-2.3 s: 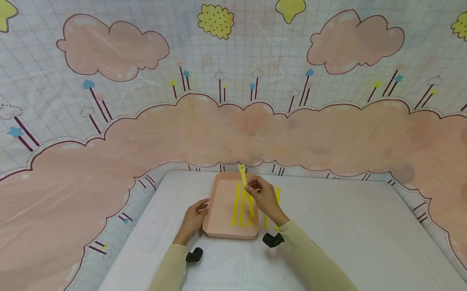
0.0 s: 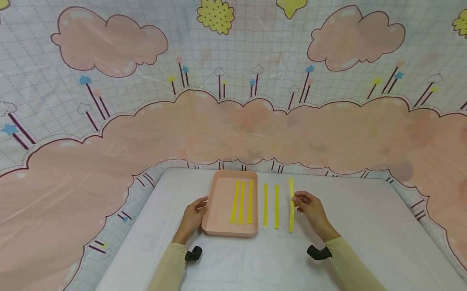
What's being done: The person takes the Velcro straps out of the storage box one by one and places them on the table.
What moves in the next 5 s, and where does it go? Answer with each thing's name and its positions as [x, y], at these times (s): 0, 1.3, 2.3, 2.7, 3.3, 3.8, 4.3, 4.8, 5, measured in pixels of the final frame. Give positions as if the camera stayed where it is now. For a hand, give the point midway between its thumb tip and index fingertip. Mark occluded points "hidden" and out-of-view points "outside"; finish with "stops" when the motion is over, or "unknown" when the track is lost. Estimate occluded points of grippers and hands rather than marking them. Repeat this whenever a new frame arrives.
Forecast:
right hand: [287, 196] [286, 196] [287, 194] [283, 191] [272, 190] [264, 188] [255, 189] [248, 188] [245, 190]

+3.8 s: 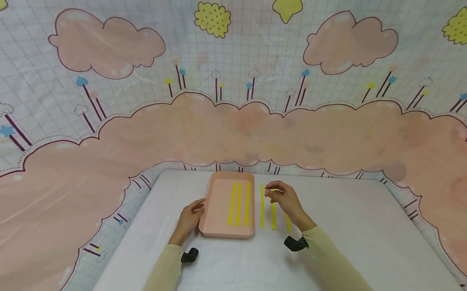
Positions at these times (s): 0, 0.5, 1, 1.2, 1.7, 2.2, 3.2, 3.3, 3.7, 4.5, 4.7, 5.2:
right hand: [261, 189] [252, 190] [246, 189] [242, 191] [233, 192] [226, 194] [218, 201] [218, 202] [220, 206] [225, 209] stops

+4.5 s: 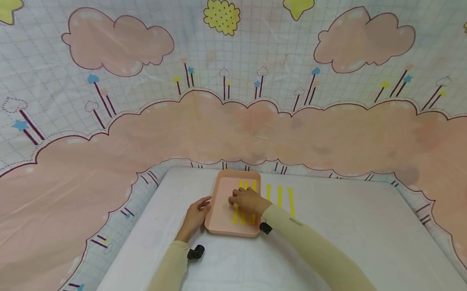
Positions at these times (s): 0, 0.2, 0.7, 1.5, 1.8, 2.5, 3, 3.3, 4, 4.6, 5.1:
yellow Velcro strap: [238, 204] [238, 203] [238, 203] [234, 203] [233, 202] [230, 196] [234, 191] [245, 186] [255, 193] [267, 195] [279, 199]
right hand: [230, 207] [232, 207] [230, 209] [227, 209] [228, 205] [227, 194] [230, 190] [239, 185] [252, 181] [264, 182] [275, 186]

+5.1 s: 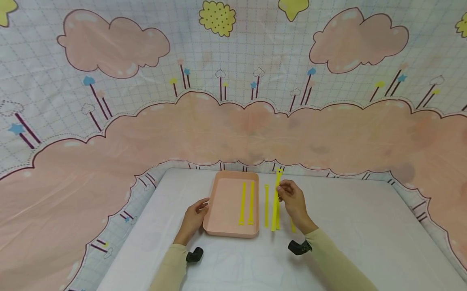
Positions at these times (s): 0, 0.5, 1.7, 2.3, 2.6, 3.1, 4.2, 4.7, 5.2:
yellow Velcro strap: [277, 199] [295, 197] [303, 206] [298, 198] [298, 199] [299, 198] [300, 207] stops
right hand: [273, 186] [285, 188] [299, 195] [298, 196] [297, 195] [297, 196] [296, 192] [285, 192] [274, 192]

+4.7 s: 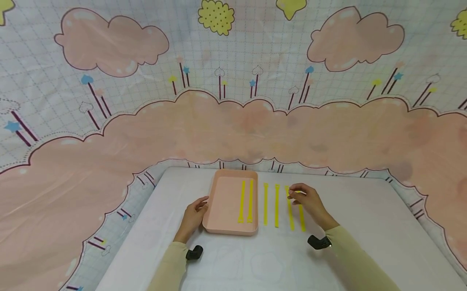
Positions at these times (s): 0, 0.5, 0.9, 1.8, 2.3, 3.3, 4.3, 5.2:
right hand: [284, 190] [274, 191] [266, 191] [244, 192] [237, 195] [233, 202] [234, 203] [234, 206]

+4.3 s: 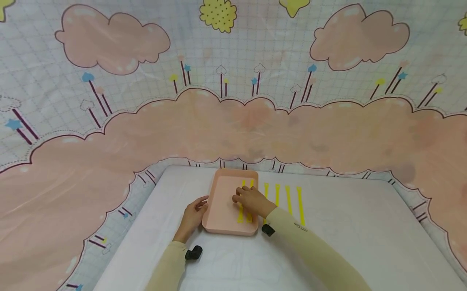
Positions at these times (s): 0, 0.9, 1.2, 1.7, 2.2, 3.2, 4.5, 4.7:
yellow Velcro strap: [242, 203] [241, 202] [240, 203] [239, 204] [239, 202] [242, 197] [260, 199] [265, 198]
right hand: [235, 203] [235, 205] [233, 206] [230, 207] [231, 204] [233, 198] [256, 190] [261, 189]

